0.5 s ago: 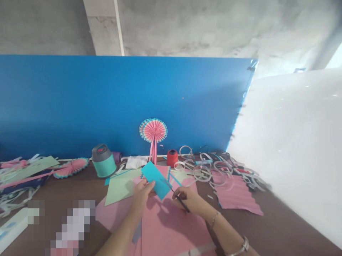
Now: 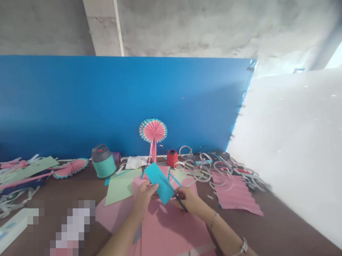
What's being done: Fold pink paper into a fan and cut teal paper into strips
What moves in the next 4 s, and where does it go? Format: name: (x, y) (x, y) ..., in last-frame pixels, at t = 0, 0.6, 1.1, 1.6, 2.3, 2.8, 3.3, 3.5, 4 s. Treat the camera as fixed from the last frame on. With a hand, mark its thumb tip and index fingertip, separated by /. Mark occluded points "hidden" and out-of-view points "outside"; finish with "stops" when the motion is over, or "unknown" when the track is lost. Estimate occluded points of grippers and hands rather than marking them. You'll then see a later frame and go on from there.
teal paper sheet: (159, 183) (159, 183) (159, 183) (159, 184) (163, 189) (163, 189) (164, 189) (164, 189) (166, 193)
left hand: (160, 183)/(161, 183) (160, 184)/(161, 184) (160, 183)/(161, 184) (157, 180)/(162, 186) (161, 183)/(166, 190) (160, 183)/(165, 190) (160, 183)/(165, 190) (161, 183)/(165, 191) (164, 186)/(165, 197)

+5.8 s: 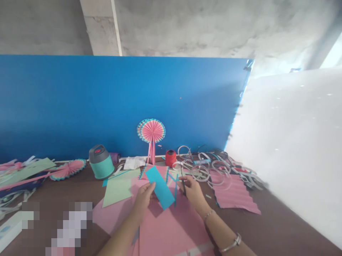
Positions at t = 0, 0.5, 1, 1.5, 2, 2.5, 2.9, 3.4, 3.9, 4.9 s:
teal paper sheet: (163, 197) (159, 199) (160, 207) (159, 206) (159, 210) (159, 210) (158, 211) (157, 213) (158, 215) (165, 237)
black-handled scissors: (183, 181) (184, 183) (182, 183) (180, 185) (175, 195) (173, 197) (177, 197) (174, 207) (183, 182) (184, 186)
thin teal paper strip: (176, 191) (176, 191) (176, 191) (176, 191) hidden hidden hidden hidden (174, 181) (177, 186)
right hand: (177, 182)/(178, 180) (177, 182)/(179, 179) (176, 182)/(176, 179) (182, 190)/(178, 184) (177, 192)/(176, 186) (176, 193)/(175, 187) (181, 197)/(176, 192) (178, 205)/(174, 202) (182, 187)/(179, 180) (182, 191)/(180, 184)

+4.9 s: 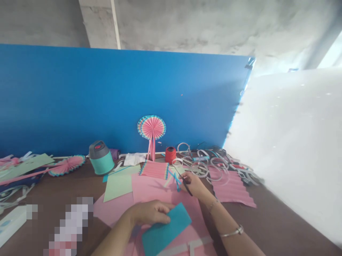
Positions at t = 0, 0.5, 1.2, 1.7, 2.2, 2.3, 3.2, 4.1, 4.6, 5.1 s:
teal paper sheet: (166, 230) (168, 232) (162, 185) (148, 173) (150, 174) stops
black-handled scissors: (184, 182) (187, 177) (186, 178) (174, 191) stops
left hand: (172, 223)/(173, 231) (172, 229)/(173, 235) (160, 180)/(162, 186) (146, 171)/(146, 177) (148, 173)/(150, 178) stops
right hand: (182, 186)/(179, 179) (184, 179)/(184, 173) (179, 178)/(180, 174) (170, 200)/(170, 197) (169, 200)/(169, 199) (170, 200)/(169, 199) (170, 202)/(169, 199) (171, 198)/(171, 200) (172, 198)/(171, 199) (174, 198)/(172, 199)

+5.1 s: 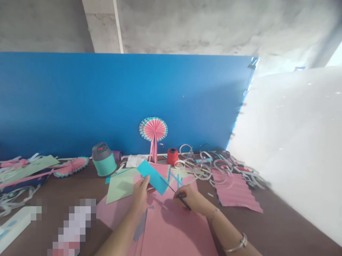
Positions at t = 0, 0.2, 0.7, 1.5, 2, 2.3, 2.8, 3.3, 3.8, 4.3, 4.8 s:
teal paper sheet: (153, 177) (152, 177) (157, 180) (159, 182) (159, 182) (159, 182) (159, 182) (163, 186) stops
left hand: (151, 176)/(153, 181) (152, 175)/(153, 181) (155, 177)/(157, 183) (158, 178)/(160, 184) (158, 178)/(160, 184) (157, 178)/(160, 184) (157, 178)/(160, 183) (161, 181)/(166, 187) stops
right hand: (176, 201)/(174, 202) (175, 202)/(173, 202) (173, 202)/(172, 202) (172, 201)/(171, 201) (172, 202)/(170, 196) (172, 201)/(170, 194) (173, 203)/(170, 194) (174, 201)/(170, 185) stops

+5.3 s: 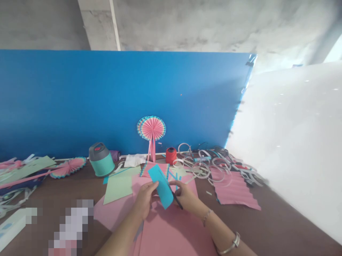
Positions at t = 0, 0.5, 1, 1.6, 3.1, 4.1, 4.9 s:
teal paper sheet: (161, 186) (163, 187) (164, 189) (165, 189) (151, 174) stops
left hand: (160, 181)/(165, 189) (164, 183)/(165, 194) (166, 186)/(167, 196) (166, 185)/(167, 195) (155, 179)/(153, 175) stops
right hand: (171, 198)/(168, 186) (168, 196)/(170, 181) (168, 193)/(170, 181) (167, 192)/(169, 181) (169, 192)/(170, 185) (167, 201)/(166, 196) (168, 201)/(166, 196)

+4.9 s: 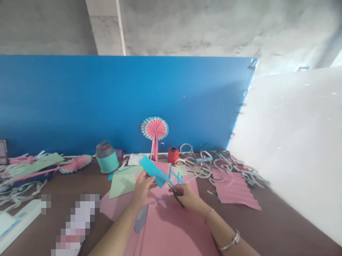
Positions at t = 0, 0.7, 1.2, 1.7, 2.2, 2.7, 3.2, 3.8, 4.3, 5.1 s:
teal paper sheet: (153, 172) (153, 172) (154, 173) (154, 174) (159, 176) (159, 176) (159, 176) (159, 179) (164, 183) (164, 184)
left hand: (156, 176)/(156, 171) (156, 176)/(156, 172) (156, 175)/(155, 173) (157, 176)/(157, 174) (162, 179)/(161, 178) (161, 179)/(161, 177) (161, 179)/(161, 178) (158, 176)/(159, 183) (163, 179)/(163, 188) (163, 179)/(164, 187)

